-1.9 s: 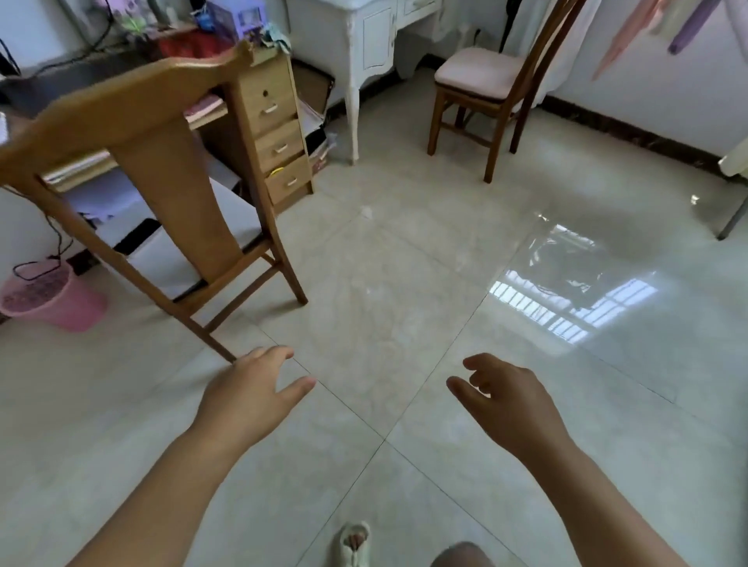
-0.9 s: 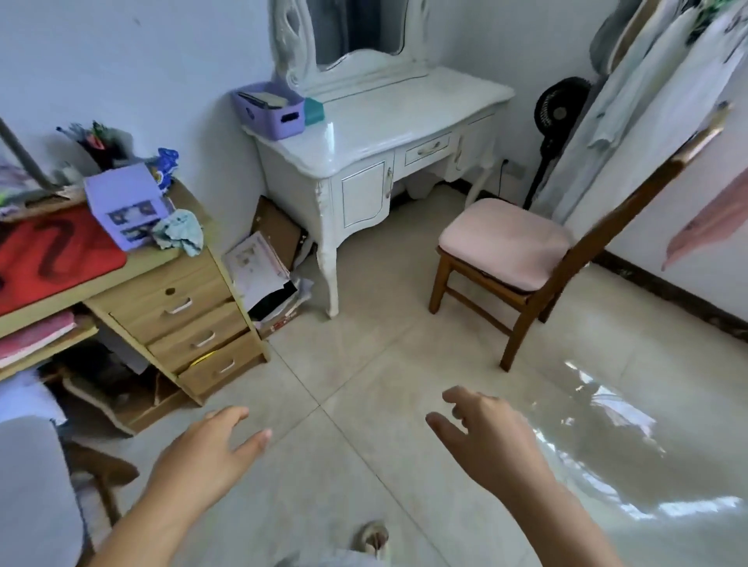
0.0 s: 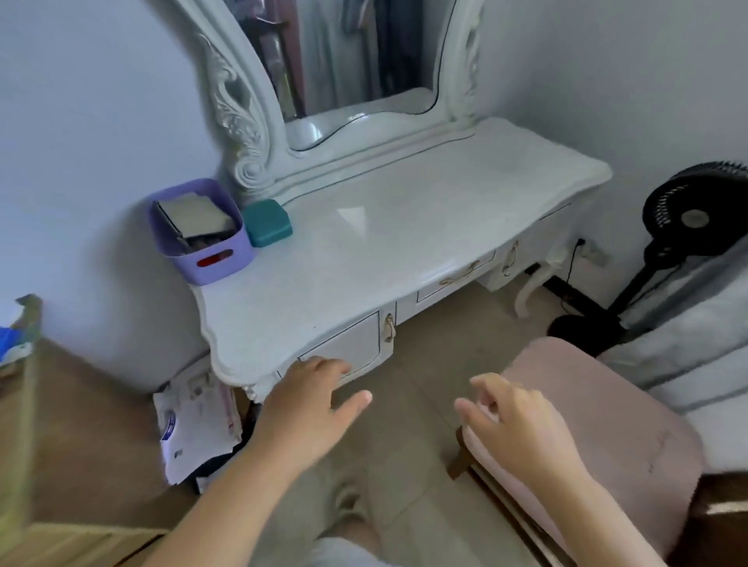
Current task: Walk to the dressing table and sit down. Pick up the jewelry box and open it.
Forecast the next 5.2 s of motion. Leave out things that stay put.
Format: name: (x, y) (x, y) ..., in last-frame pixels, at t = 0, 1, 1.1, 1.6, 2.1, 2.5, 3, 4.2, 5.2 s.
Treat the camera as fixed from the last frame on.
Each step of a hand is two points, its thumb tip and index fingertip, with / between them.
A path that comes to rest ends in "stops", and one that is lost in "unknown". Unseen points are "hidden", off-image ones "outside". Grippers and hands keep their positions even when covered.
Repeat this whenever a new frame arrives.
teal jewelry box: (267, 222) (267, 222) (267, 222) (267, 222) (267, 222) (267, 222) (267, 222) (292, 219) (457, 207)
left hand: (370, 386)/(355, 356) (372, 189)/(362, 187) (381, 188)/(368, 187) (433, 205)/(413, 203) (448, 225)/(422, 219) (438, 233)/(422, 224) (432, 229)/(419, 221) (307, 219)/(280, 208) (466, 223)/(447, 187)
right hand: (456, 393)/(468, 378) (399, 185)/(398, 181) (409, 178)/(404, 176) (449, 181)/(438, 179) (452, 215)/(445, 210) (459, 221)/(458, 220) (441, 211)/(433, 202) (306, 232)/(282, 200) (471, 223)/(452, 176)

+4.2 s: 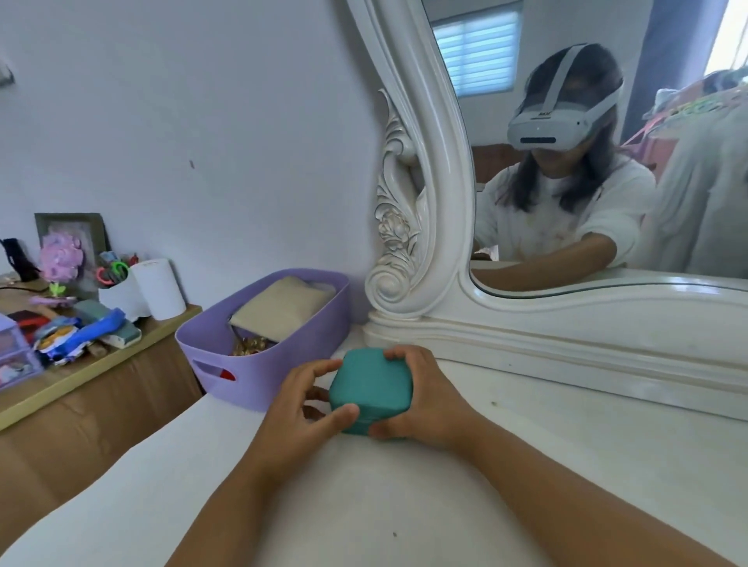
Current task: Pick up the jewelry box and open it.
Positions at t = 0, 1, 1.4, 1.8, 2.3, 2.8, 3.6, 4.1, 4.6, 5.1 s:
teal jewelry box: (372, 389) outside outside outside outside outside outside outside outside outside

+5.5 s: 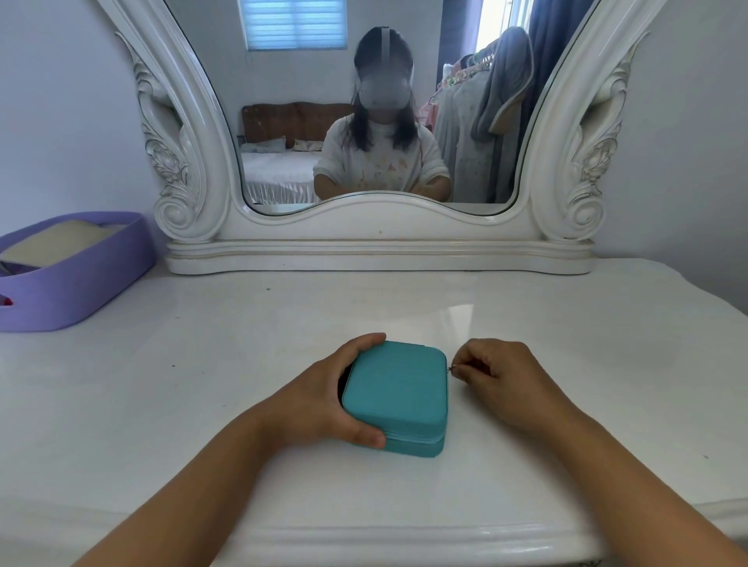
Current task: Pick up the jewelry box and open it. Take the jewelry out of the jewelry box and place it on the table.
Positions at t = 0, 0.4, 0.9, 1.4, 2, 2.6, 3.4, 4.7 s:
teal jewelry box: (397, 395) (385, 402) (373, 398) (375, 384) (358, 388) (284, 391) stops
red cord necklace with gold pendant: hidden hidden hidden (361, 387) (361, 387) (361, 387) (270, 344) (298, 324)
left hand: (385, 444)/(388, 339) (376, 454)/(373, 340) (371, 453)/(351, 326) (368, 451)/(317, 310) (356, 457)/(328, 319) (276, 466)/(270, 327) (298, 372)/(312, 353) (296, 288)/(308, 296)
right hand: (455, 365)/(454, 377) (434, 356)/(414, 356) (389, 447)/(377, 350) (412, 276)/(401, 342) (385, 287)/(397, 333) (308, 361)/(321, 359) (295, 315)/(287, 318) (326, 328)/(322, 327)

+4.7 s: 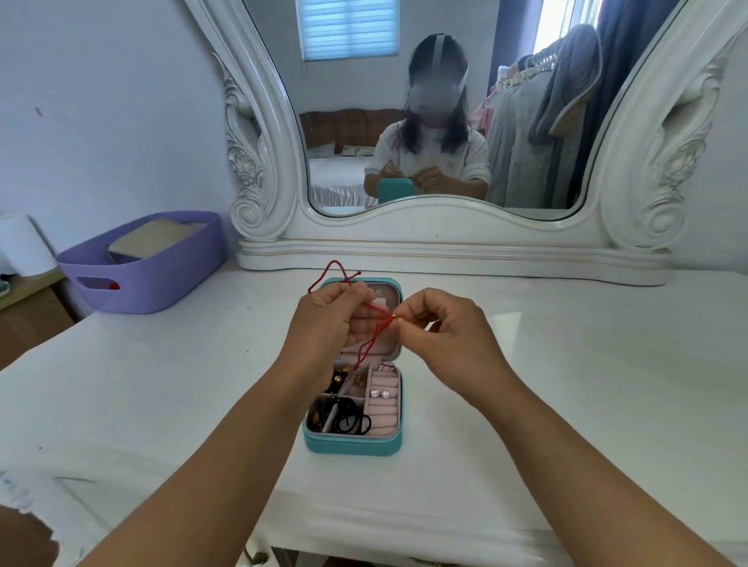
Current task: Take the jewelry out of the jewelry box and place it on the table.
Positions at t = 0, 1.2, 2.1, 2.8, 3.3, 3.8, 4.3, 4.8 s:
red cord necklace with gold pendant: (372, 318) (457, 313) (481, 372) (442, 357) stops
silver stud earring: (374, 394) (374, 394) (374, 394) (374, 394) (381, 394) (425, 391) (468, 389) (509, 386)
silver stud earring: (386, 395) (386, 395) hidden hidden hidden (424, 381) (507, 371) hidden
left hand: (367, 285)/(378, 293) (447, 300)/(444, 285) (455, 376)/(472, 380) (349, 379)/(357, 376) (383, 395)/(388, 391) (379, 388)/(383, 388) (432, 367)/(440, 363) (497, 379)/(512, 384)
right hand: (395, 324)/(392, 323) (466, 287)/(470, 297) (464, 397)/(477, 416) (381, 388)/(381, 382) (383, 390)/(389, 390) (425, 380)/(426, 385) (511, 373)/(509, 379) (520, 387)/(512, 391)

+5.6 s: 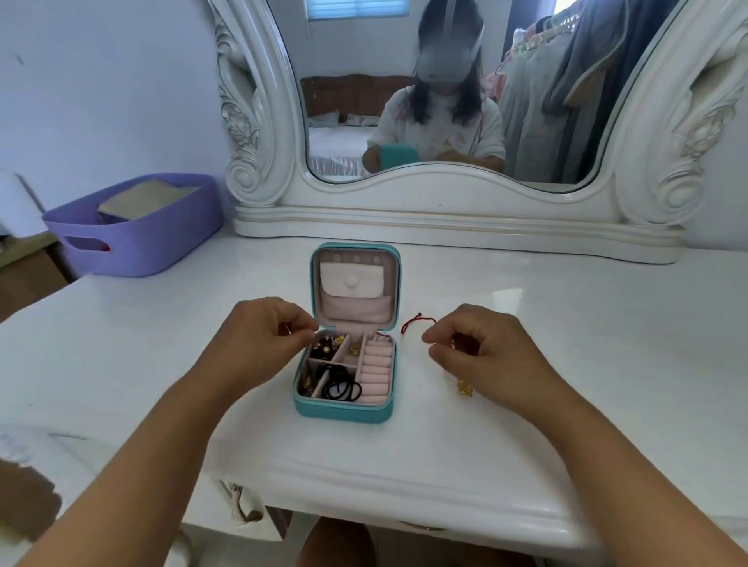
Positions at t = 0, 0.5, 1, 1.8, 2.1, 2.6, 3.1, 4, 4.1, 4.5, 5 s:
black and gold beaded bracelet: (326, 347) (327, 344) (315, 305) (346, 270) (399, 246) (479, 280) (530, 300) (587, 394) (581, 391) (569, 368) (568, 368)
silver chain with ring charm: hidden hidden (322, 345) (322, 345) (347, 306) (409, 269) (442, 300) (497, 387) (488, 389) (482, 383) (482, 370)
left hand: (312, 330)/(321, 328) (333, 341)/(329, 348) (311, 279)/(320, 290) (341, 261)/(370, 277) (355, 308)/(368, 310) (399, 226)/(409, 247) (475, 171)/(489, 190) (528, 296)/(541, 303) (516, 299)/(528, 303) (519, 296)/(528, 298) (510, 310)/(510, 303)
right hand: (433, 348)/(423, 344) (351, 358)/(343, 353) (343, 331)/(345, 306) (358, 250)/(355, 247) (420, 228)/(413, 226) (479, 249)/(476, 251) (523, 270)/(522, 270) (574, 363)/(578, 369) (569, 359)/(571, 364) (563, 339)/(559, 345) (566, 337)/(565, 331)

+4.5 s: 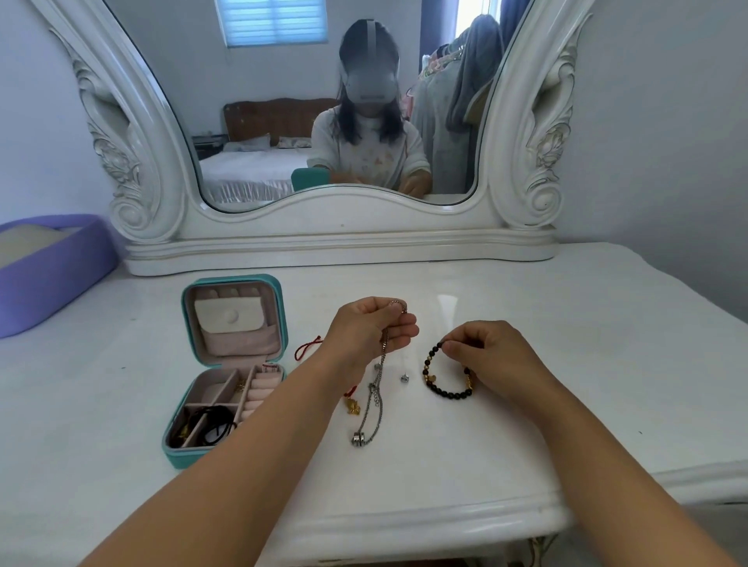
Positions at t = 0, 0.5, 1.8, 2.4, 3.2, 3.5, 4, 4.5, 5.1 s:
silver chain with ring charm: (373, 397) (382, 383) (378, 397) stops
thin gold chain: (239, 385) (239, 385) (239, 385) (232, 366) (220, 334) (251, 306) (308, 313) (434, 310) (510, 357)
left hand: (401, 308)/(408, 309) (401, 321)/(403, 314) (192, 388)/(206, 383) (193, 393)/(203, 389) (228, 352)/(244, 337) (222, 322)/(239, 332) (267, 261)/(280, 297) (409, 263)/(413, 284) (501, 318)/(494, 331)
right hand: (444, 343)/(441, 350) (448, 341)/(448, 334) (216, 419)/(220, 403) (241, 369)/(238, 360) (212, 317)/(207, 321) (262, 278)/(254, 285) (341, 325)/(329, 317) (463, 337)/(459, 318) (530, 389)/(529, 372)

